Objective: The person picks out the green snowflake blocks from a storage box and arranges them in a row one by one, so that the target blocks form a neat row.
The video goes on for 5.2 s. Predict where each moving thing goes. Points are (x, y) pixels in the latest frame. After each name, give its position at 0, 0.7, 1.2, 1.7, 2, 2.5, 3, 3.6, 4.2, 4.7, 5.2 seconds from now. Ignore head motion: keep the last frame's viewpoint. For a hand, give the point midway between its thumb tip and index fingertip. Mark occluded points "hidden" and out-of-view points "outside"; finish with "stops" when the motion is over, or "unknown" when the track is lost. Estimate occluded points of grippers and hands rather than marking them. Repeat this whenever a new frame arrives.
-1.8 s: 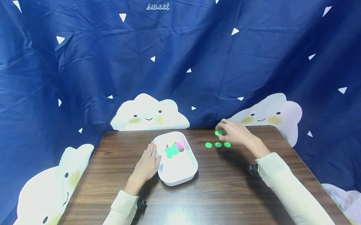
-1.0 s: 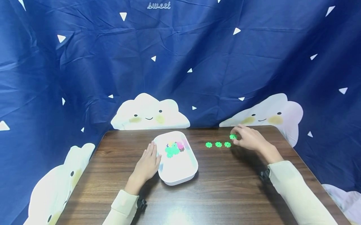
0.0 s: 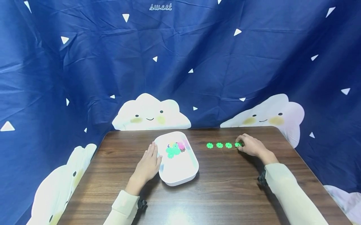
right hand: (241, 145) (241, 145) (240, 144) (225, 140) (206, 139) (183, 141) (175, 142) (175, 148) (176, 151) stops

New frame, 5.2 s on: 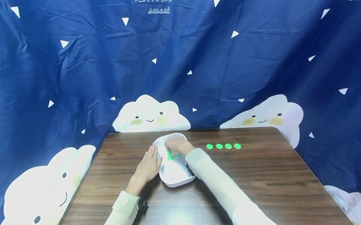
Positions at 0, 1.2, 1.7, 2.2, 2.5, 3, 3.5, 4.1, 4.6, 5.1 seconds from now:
green snowflake block: (170, 153) (195, 139) (223, 137) (238, 140) (244, 143) (246, 145) stops
right hand: (175, 154) (198, 141) (226, 139) (242, 141) (247, 143) (250, 145) (240, 142) (202, 140) (181, 146) (174, 148)

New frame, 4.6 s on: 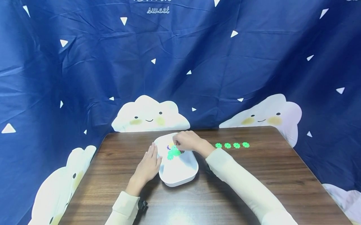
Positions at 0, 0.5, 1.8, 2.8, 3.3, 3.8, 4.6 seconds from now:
green snowflake block: hidden hidden (169, 154) (182, 140) (204, 143) (209, 153) (211, 160)
right hand: (181, 146) (174, 148) (175, 152) (184, 143) (206, 144) (212, 154) (214, 160)

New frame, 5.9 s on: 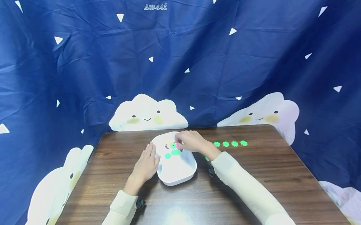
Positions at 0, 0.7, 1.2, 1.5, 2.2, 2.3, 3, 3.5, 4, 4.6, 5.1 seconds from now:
green snowflake block: (174, 146) hidden hidden hidden hidden hidden (170, 145) (177, 137) (196, 137) (214, 146) (221, 152)
right hand: (181, 144) (173, 144) (175, 144) (176, 144) (177, 144) (177, 144) (174, 144) (180, 139) (200, 138) (218, 146) (225, 152)

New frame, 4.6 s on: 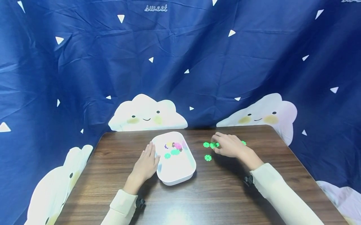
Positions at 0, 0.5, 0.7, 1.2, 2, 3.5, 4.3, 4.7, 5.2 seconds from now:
green snowflake block: (213, 146) (220, 152) (220, 154) (219, 157) (218, 157) hidden (219, 158) stops
right hand: (217, 146) (224, 152) (224, 154) (223, 157) (222, 157) (175, 145) (170, 152) (171, 155) (172, 155)

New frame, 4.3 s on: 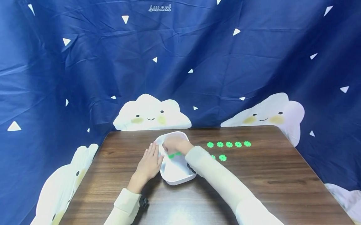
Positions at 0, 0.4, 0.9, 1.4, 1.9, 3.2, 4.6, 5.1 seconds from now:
green snowflake block: (171, 156) (171, 156) (169, 154) (169, 153) (169, 152) (218, 146) (233, 158) (233, 158)
right hand: (173, 152) (175, 155) (175, 155) (175, 156) (174, 152) (221, 147) (235, 154) (211, 147)

